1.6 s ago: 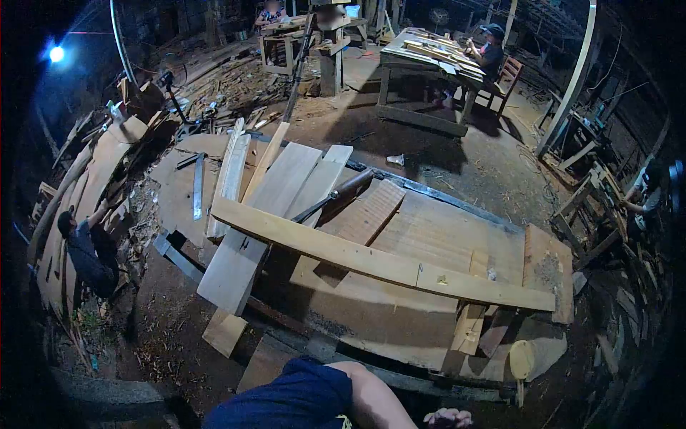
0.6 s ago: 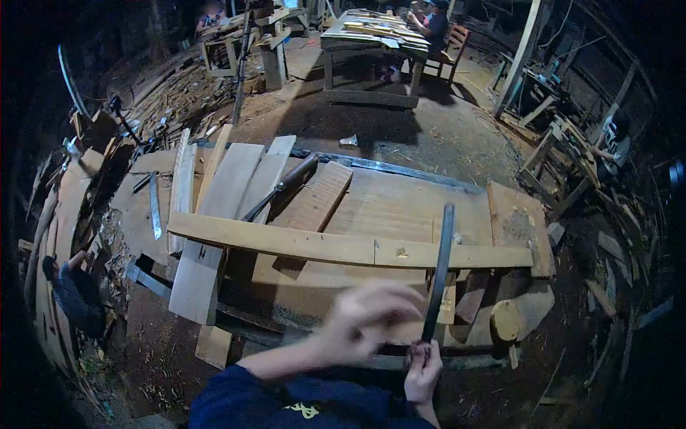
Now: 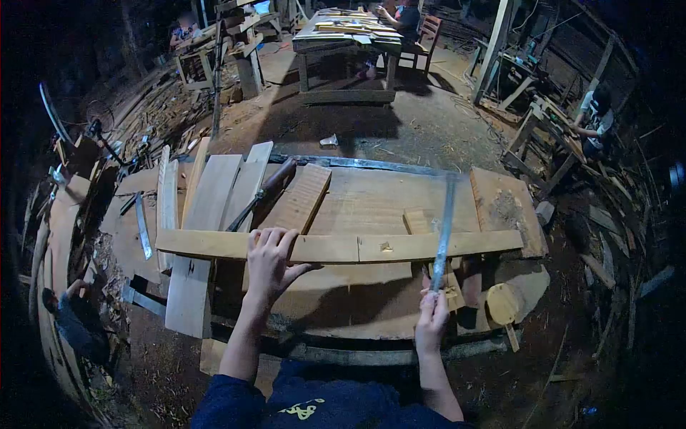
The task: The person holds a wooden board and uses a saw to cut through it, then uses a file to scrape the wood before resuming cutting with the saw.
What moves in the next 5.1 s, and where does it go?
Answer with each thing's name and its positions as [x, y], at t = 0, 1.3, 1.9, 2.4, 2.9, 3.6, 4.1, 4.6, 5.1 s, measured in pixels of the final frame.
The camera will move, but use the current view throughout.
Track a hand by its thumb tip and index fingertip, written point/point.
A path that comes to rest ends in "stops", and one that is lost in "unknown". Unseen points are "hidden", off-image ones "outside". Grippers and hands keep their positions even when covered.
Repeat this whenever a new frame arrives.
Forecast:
long pale wooden board: [338, 249] [352, 228] [356, 229] [353, 228] [352, 226] stops
thin metal saw blade: [444, 234] [376, 244] [374, 248] [371, 237] [367, 228] [368, 232] [357, 203] [381, 268] [402, 239]
left hand: [312, 267]/[295, 233] [336, 211]/[328, 224] [331, 216]/[327, 222] [337, 210]/[327, 226] [333, 212]/[328, 223] stops
right hand: [431, 294]/[423, 296] [401, 305]/[402, 307] [390, 315]/[396, 313] [389, 309]/[394, 304] [382, 295]/[388, 293] [383, 295]/[388, 297] [373, 258]/[379, 260] [396, 333]/[400, 340] [412, 319]/[399, 333]

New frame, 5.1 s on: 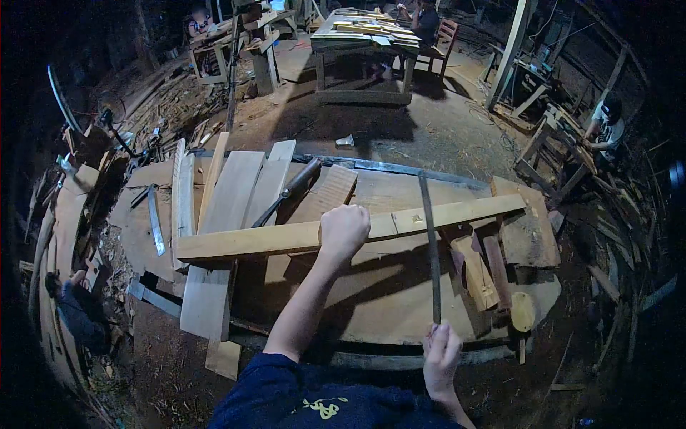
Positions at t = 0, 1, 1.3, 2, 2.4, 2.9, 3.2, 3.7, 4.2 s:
long pale wooden board: [377, 226] [378, 226] [378, 225] [378, 225] [379, 224] [379, 226] [388, 236] [386, 242] [384, 242]
thin metal saw blade: [433, 247] [405, 248] [405, 249] [399, 241] [395, 223] [395, 221] [402, 231] [404, 235] [408, 251]
left hand: [364, 212]/[354, 223] [365, 209]/[354, 224] [365, 209]/[353, 224] [365, 209]/[354, 224] [365, 208]/[354, 223] [364, 208]/[355, 225] [369, 222]/[365, 232] [363, 250]/[368, 232] [360, 258]/[368, 232]
right hand: [440, 325]/[426, 339] [423, 311]/[427, 301] [427, 312]/[427, 309] [412, 306]/[416, 308] [407, 288]/[410, 284] [407, 282]/[411, 284] [413, 301]/[417, 301] [419, 304]/[420, 305] [423, 323]/[426, 325]

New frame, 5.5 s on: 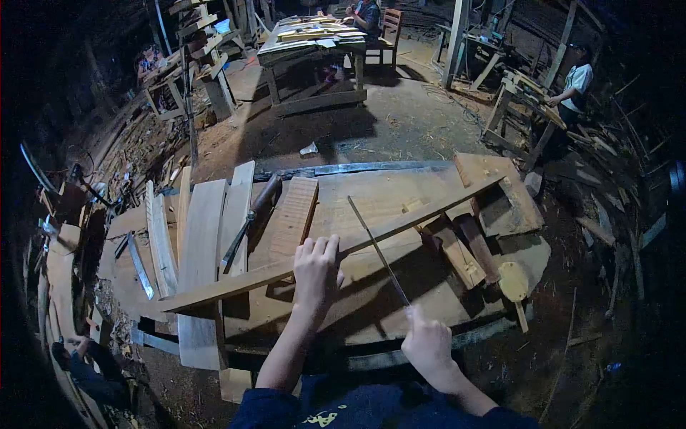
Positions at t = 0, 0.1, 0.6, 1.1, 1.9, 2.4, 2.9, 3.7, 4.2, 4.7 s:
long pale wooden board: [350, 243] [352, 243] [352, 244] [353, 244] [358, 258] [361, 256] [362, 256] [362, 256] [364, 264] [365, 256]
thin metal saw blade: [378, 251] [377, 247] [373, 238] [376, 243] [375, 244] [374, 244] [379, 254] [379, 255] [375, 251] [381, 246]
left hand: [335, 266]/[334, 236] [335, 269]/[337, 240] [332, 263]/[336, 238] [334, 269]/[335, 241] [343, 250]/[339, 252] [343, 245]/[338, 262] [345, 244]/[339, 263] [344, 245]/[339, 264] [346, 249]/[335, 266] [350, 237]/[338, 251]
right hand: [410, 318]/[413, 314] [408, 313]/[410, 308] [406, 303]/[408, 299] [408, 313]/[410, 308] [403, 312]/[404, 310] [400, 307]/[404, 309] [409, 317]/[411, 312] [409, 318]/[413, 315] [400, 318]/[402, 319] [397, 309]/[402, 312]

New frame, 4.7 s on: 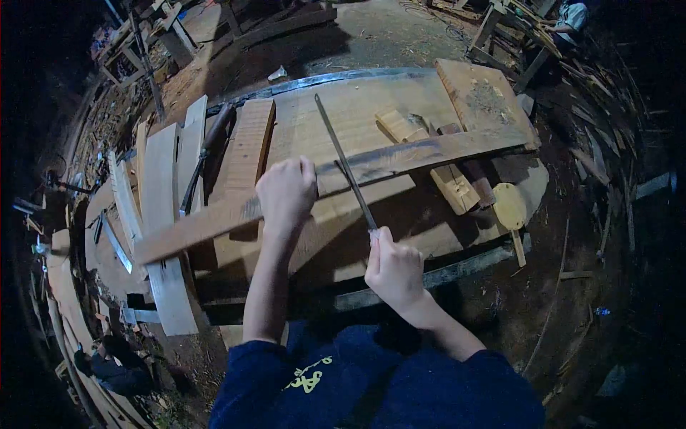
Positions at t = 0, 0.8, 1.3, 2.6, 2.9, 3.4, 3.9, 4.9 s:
long pale wooden board: [329, 178] [324, 167] [284, 151] [312, 166] [310, 166] stops
thin metal saw blade: [346, 164] [535, 155] [468, 151] [388, 134] [358, 157] [344, 170] [342, 172] [329, 163]
left hand: [307, 157]/[298, 176] [303, 142]/[294, 158] [255, 132]/[251, 149] [288, 148]/[280, 167] stops
right hand: [373, 241]/[379, 245] [495, 217]/[487, 215] [448, 217]/[437, 214] [410, 212]/[405, 215] [391, 230]/[389, 233] [381, 244]/[382, 245] [381, 244]/[383, 244] [367, 228]/[373, 227]

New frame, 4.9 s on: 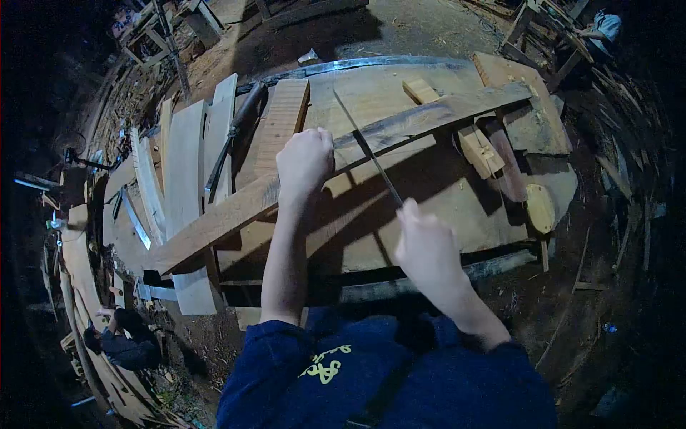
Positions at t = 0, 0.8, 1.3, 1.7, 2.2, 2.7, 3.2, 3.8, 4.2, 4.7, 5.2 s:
thin metal saw blade: [368, 148] [373, 157] [363, 137] [360, 133] [356, 129] [373, 156] [369, 146] [371, 155] [371, 153] [369, 148] [357, 125]
left hand: [326, 131]/[317, 148] [321, 142]/[317, 148] [323, 145]/[320, 150] [327, 140]/[321, 149] [323, 142]/[320, 148] [324, 137]/[319, 150] [324, 134]/[319, 146] [322, 134]/[315, 148] [321, 138]/[318, 147] [323, 135]/[318, 146] [323, 145]/[321, 146]
right hand: [402, 218]/[409, 218] [407, 233]/[412, 230] [399, 212]/[405, 211] [394, 205]/[402, 206] [391, 203]/[399, 206] [404, 230]/[412, 225] [402, 217]/[409, 219] [403, 231]/[409, 229] [400, 227]/[408, 227] [397, 222]/[405, 224] [384, 192]/[392, 196]

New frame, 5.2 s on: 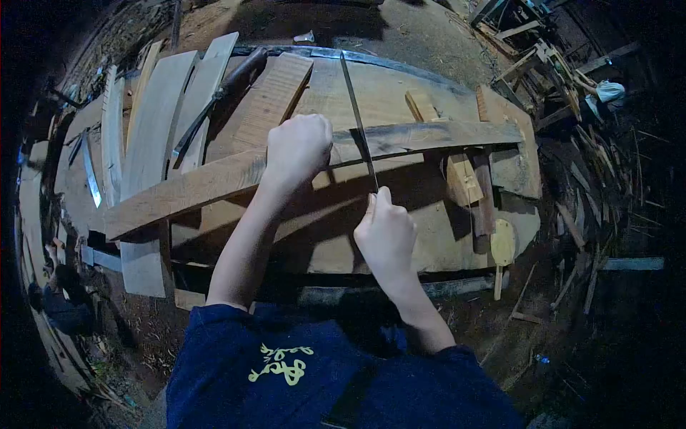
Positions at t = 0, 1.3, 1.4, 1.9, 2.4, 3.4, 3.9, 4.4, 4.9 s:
thin metal saw blade: [360, 124] [368, 155] [367, 148] [362, 109] stops
left hand: [318, 134]/[314, 135] [316, 133]/[312, 135] [319, 132]/[314, 136] [324, 129]/[317, 139] [324, 129]/[316, 137] [324, 127]/[315, 136] [331, 123]/[316, 138] stops
right hand: [371, 200]/[377, 205] [377, 239]/[382, 234] [379, 229]/[383, 227] [367, 204]/[377, 196] [367, 204]/[375, 196] [372, 196]/[376, 197] [371, 197]/[376, 199] [372, 193]/[376, 195] [378, 187]/[376, 194]

